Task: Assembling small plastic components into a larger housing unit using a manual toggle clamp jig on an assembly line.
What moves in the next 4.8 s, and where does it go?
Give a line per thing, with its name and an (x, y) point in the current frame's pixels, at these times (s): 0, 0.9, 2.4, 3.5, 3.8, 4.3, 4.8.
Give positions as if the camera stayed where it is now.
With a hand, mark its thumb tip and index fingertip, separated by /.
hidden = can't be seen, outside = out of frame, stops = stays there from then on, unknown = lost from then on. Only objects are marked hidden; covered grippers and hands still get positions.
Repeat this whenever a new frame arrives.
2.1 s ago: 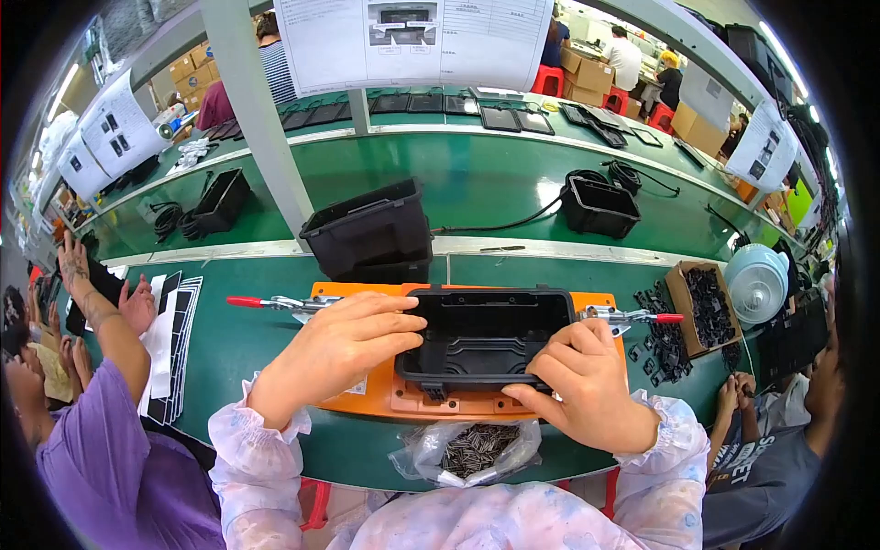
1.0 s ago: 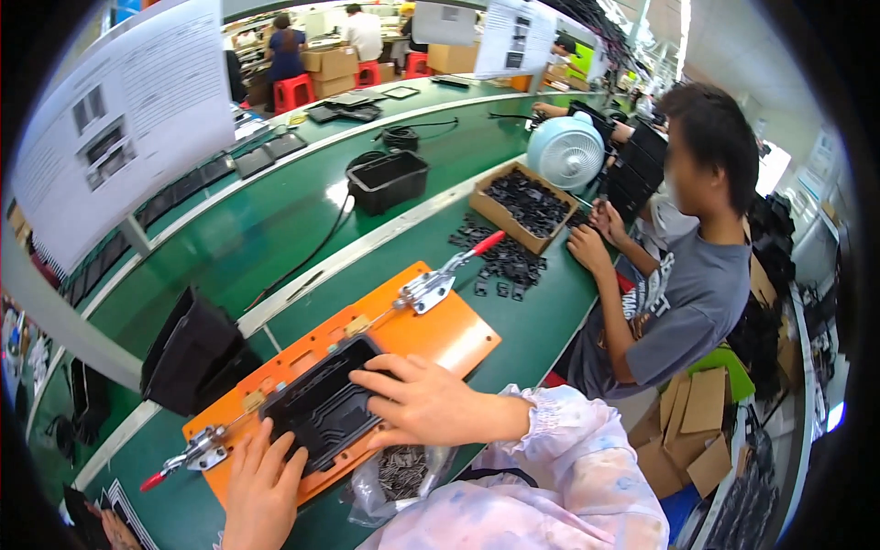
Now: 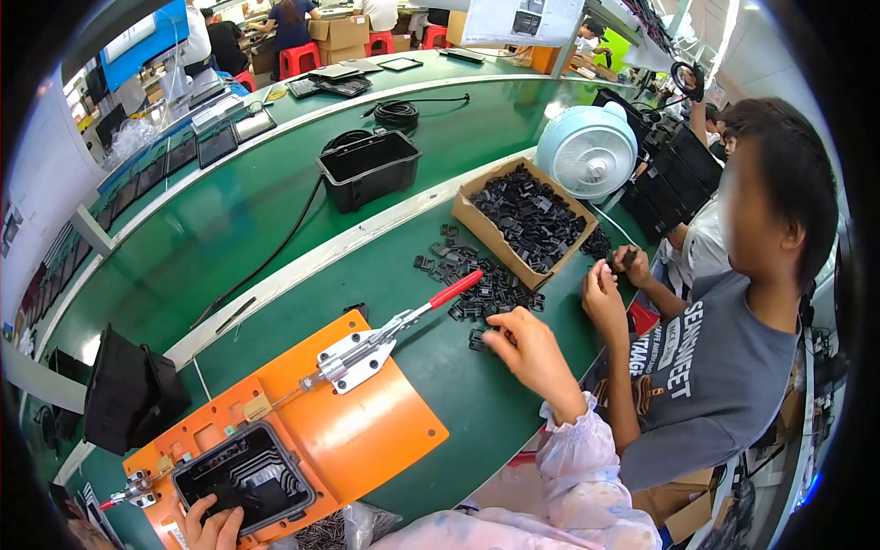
small black latch clip: (492, 334) (245, 369) (188, 444) stops
small black latch clip: hidden (239, 364) hidden hidden hidden (230, 367) (228, 386)
left hand: (265, 540)/(235, 507) (216, 502)/(187, 475) (200, 469)/(189, 453) (186, 459)/(184, 449) (195, 479)/(189, 460) (203, 483)/(205, 459) (196, 483)/(200, 459)
right hand: (488, 339)/(492, 323) (243, 381)/(250, 365) (224, 462)/(198, 454) (206, 455)/(197, 447) (215, 454)/(202, 445) (244, 360)/(230, 360) (235, 374)/(231, 367)

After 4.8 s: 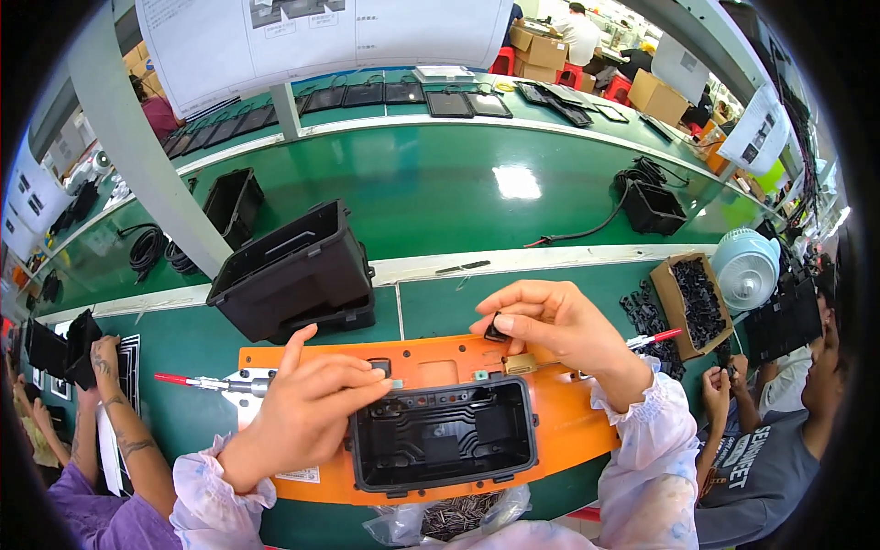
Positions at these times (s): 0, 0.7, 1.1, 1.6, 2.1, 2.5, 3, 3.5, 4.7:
small black latch clip: (498, 329) (489, 358) (490, 359) stops
left hand: (347, 407)/(382, 386) (352, 418)/(376, 388) (353, 420)/(380, 388) (357, 423)/(380, 391) (349, 399)/(381, 380) (295, 375)/(326, 353) (339, 381)/(363, 357) (310, 370)/(323, 345) (478, 410)/(498, 373)
right hand: (497, 320)/(480, 312) (519, 401)/(494, 368) (524, 392)/(498, 367) (541, 403)/(513, 369) (477, 526)/(460, 510) (473, 528)/(471, 519) (453, 386)/(458, 373) (381, 388)/(379, 376) (678, 316)/(698, 295)

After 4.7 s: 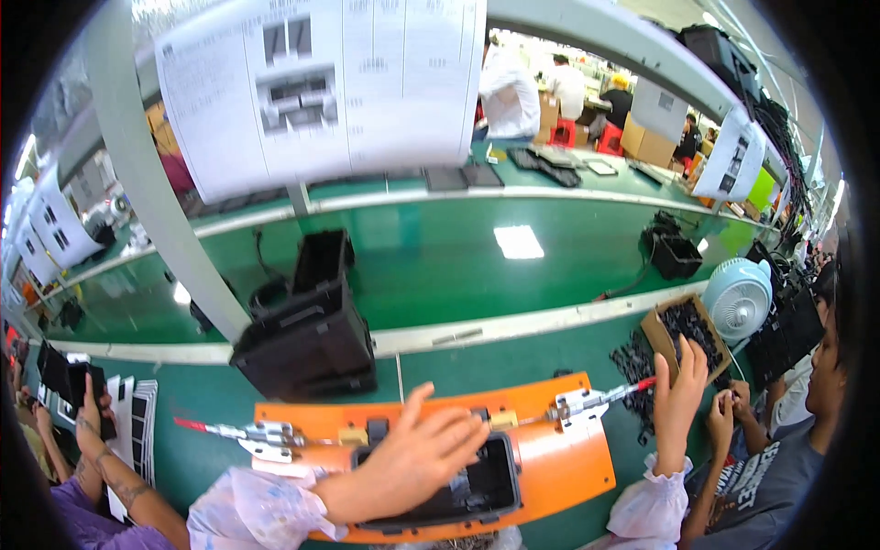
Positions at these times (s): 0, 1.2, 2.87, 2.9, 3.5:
red-handled toggle clamp lever: (190, 425) (190, 425) (172, 413) (174, 416) (166, 417)
red-handled toggle clamp lever: (646, 384) hidden (567, 401) stops
left hand: (467, 462)/(484, 429) (291, 414)/(263, 344) (133, 402)/(148, 387) (134, 403)/(149, 388) (129, 404)/(139, 392)
right hand: (663, 359)/(682, 336) (505, 409)/(500, 348) (409, 468)/(386, 438) (409, 468)/(384, 439) (402, 461)/(380, 438)

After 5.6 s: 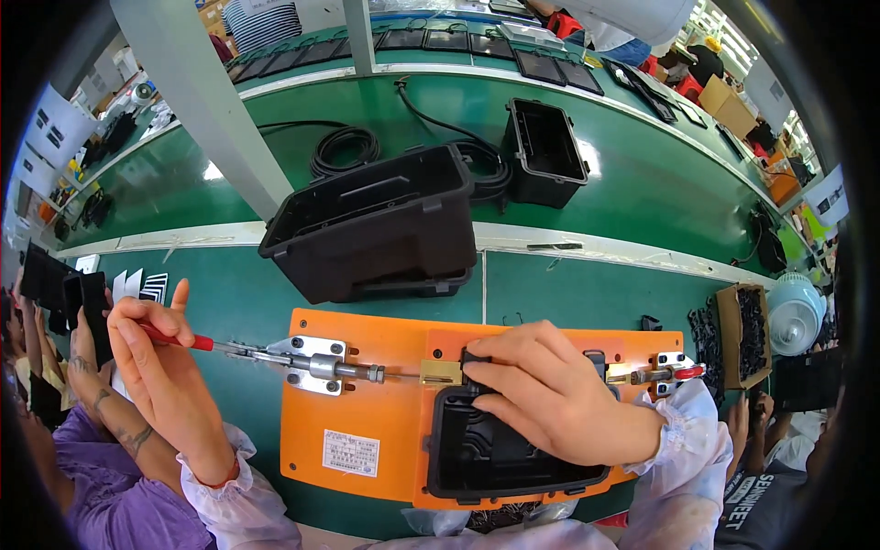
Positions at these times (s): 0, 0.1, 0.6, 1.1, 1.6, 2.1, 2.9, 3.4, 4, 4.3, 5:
black plastic housing: (516, 444) (516, 444) (516, 444) (516, 444) (516, 444) (516, 444) (516, 444) (516, 444) (516, 444) (505, 418) (675, 197)
black plastic housing: (545, 153) (545, 153) (545, 153) (545, 153) (587, 154) (596, 195) (558, 276) (558, 276) (558, 276) (546, 269) (558, 270)
red-handled toggle clamp lever: (181, 338) (181, 340) (182, 338) (185, 342) hidden hidden hidden (231, 346) (204, 339) stops
red-handled toggle clamp lever: (689, 373) (689, 373) (689, 373) (689, 373) (689, 373) (689, 373) (689, 373) (749, 351) (726, 363) stops
left hand: (120, 323)/(144, 301) (121, 327)/(142, 303) (120, 325)/(144, 300) (129, 330)/(161, 307) (356, 367)/(376, 359) (364, 359)/(376, 350) (357, 347)/(370, 326) (201, 307)/(207, 274) (378, 308)/(389, 264) (539, 306)/(532, 274) (546, 290)/(546, 263)
right hand: (486, 407)/(476, 369) (488, 407)/(480, 367) (487, 407)/(479, 364) (485, 405)/(470, 377) (600, 231)/(595, 197) (638, 248)/(634, 239) (664, 329)/(664, 294) (736, 331)/(746, 313) (542, 489)/(552, 448) (507, 481)/(502, 462) (700, 220)/(700, 206)

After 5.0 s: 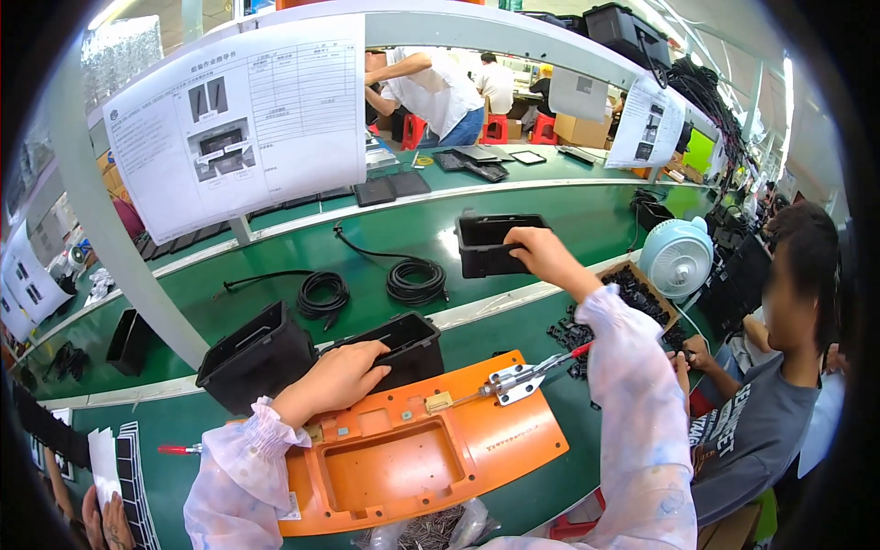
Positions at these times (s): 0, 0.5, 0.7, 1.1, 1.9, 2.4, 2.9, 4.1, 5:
black plastic housing: (500, 245) (483, 261) (509, 258) stops
black plastic housing: (389, 353) (387, 377) (405, 450) (409, 477) (373, 455) (382, 461) (381, 461) (391, 473) (391, 473)
small black latch clip: hidden hidden hidden hidden hidden hidden (616, 399) (333, 430) (325, 378)
small black latch clip: hidden hidden hidden hidden hidden hidden hidden (356, 401) (360, 368)
left hand: (386, 371)/(384, 352) (353, 423)/(367, 396) (355, 492)/(379, 472) (314, 464)/(352, 431) (350, 533)/(348, 486) (357, 524)/(366, 492) (372, 532)/(384, 487) (318, 462)/(311, 432) (312, 464)/(311, 438)
right hand: (512, 253)/(507, 243) (498, 267)/(485, 237) (483, 373)/(443, 297) (482, 488)/(464, 484) (404, 508)/(379, 482) (584, 386)/(593, 378) (619, 385)/(611, 388) (328, 425)/(336, 422) (329, 381)/(333, 373)

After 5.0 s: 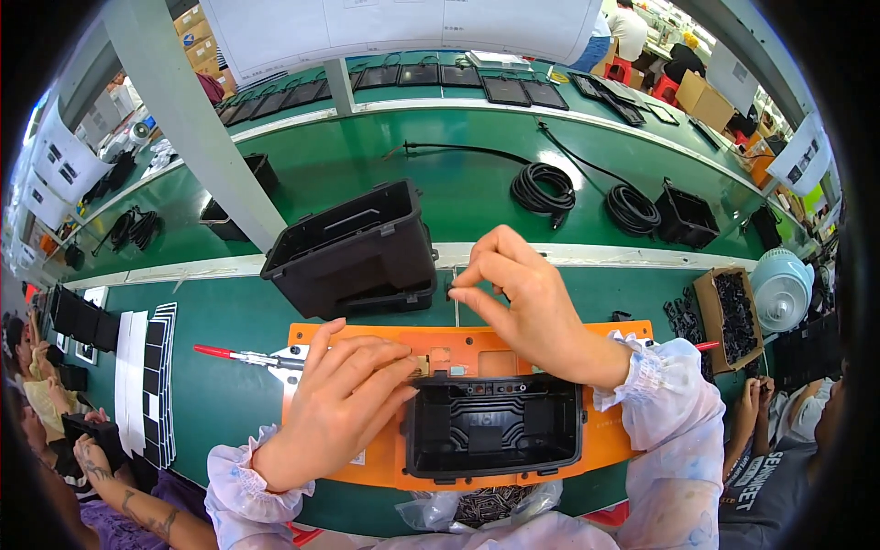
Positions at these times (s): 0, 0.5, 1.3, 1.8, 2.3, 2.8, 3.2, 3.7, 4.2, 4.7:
small black latch clip: (451, 290) (441, 363) (440, 354) (441, 352) (431, 353) stops
small black latch clip: (500, 290) (483, 330) (549, 299) (555, 307) (572, 320) (560, 321) (550, 343) (546, 354) (550, 296) (541, 355)
left hand: (401, 394)/(413, 364) (407, 400)/(417, 369) (431, 409)/(442, 371) (437, 413)/(439, 383) (426, 411)/(434, 372) stops
right hand: (456, 296)/(464, 287) (437, 354)/(446, 351) (546, 310)/(532, 283) (555, 314)/(542, 289) (578, 321)/(566, 301) (563, 318)/(566, 310) (553, 337)/(554, 336) (548, 349)/(549, 344) (559, 301)/(564, 293) (543, 362)/(543, 350)

